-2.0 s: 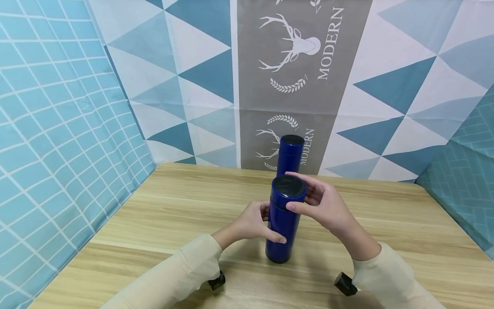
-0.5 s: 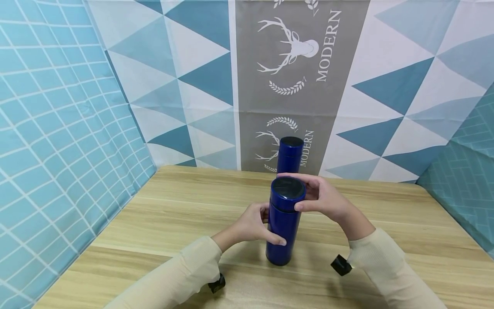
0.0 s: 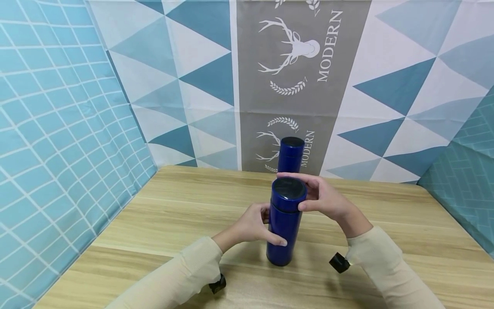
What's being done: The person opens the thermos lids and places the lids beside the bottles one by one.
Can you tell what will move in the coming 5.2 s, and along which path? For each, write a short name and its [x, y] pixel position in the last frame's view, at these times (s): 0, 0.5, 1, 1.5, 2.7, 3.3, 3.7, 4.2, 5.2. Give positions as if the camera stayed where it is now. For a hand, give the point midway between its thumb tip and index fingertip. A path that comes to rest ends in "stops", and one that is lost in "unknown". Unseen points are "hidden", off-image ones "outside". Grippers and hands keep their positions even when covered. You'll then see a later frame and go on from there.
blue thermos bottle: [283, 233] [283, 234] [283, 234] [283, 234] [261, 213] [238, 197] [226, 180] [223, 175] [215, 182]
blue thermos lid with black top: [289, 193] [288, 193] [289, 192] [291, 190] [319, 179] [325, 184] [328, 188] [324, 198] [334, 211]
left hand: [283, 230] [283, 229] [283, 227] [284, 228] [259, 210] [235, 194] [222, 178] [218, 172] [210, 178]
right hand: [285, 190] [285, 194] [283, 193] [286, 190] [316, 179] [324, 184] [321, 184] [317, 196] [325, 211]

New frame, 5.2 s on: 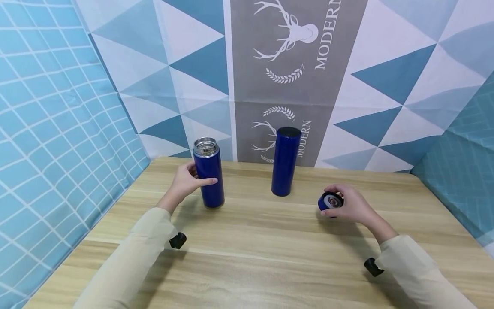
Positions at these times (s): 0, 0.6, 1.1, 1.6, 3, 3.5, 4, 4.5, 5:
left hand: [205, 171] [203, 173] [205, 176] [204, 181] [210, 218] [238, 202] [255, 184] [268, 168] [282, 161]

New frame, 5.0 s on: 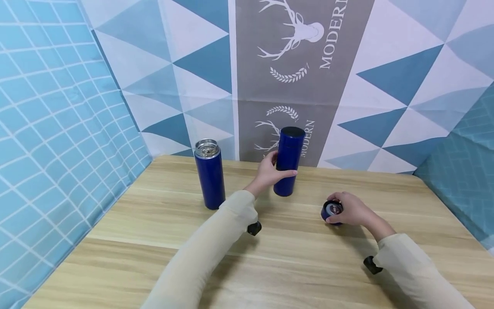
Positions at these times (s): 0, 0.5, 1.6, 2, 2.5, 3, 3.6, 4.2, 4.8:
blue thermos bottle: [287, 167] [287, 166] [288, 172] [288, 181] [287, 190] [284, 198] [280, 209] [283, 216] [287, 217]
blue thermos lid with black top: [292, 135] [292, 135] [298, 142] [300, 149] [297, 155] [293, 162] [288, 172] [292, 177] [296, 180]
left hand: [285, 161] [287, 163] [287, 170] [289, 180] [289, 188] [286, 195] [282, 205] [286, 211] [289, 212]
right hand: [324, 212] [324, 211] [324, 212] [324, 212] [322, 209] [313, 202] [302, 191] [296, 179] [289, 178]

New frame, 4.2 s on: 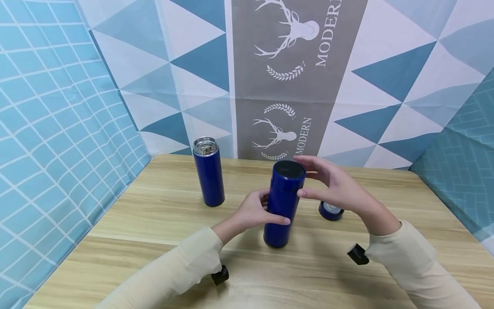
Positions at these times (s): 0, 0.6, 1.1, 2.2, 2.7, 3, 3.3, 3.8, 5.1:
right hand: [293, 175] [286, 174] [281, 178] [276, 179] [278, 180] [277, 181] stops

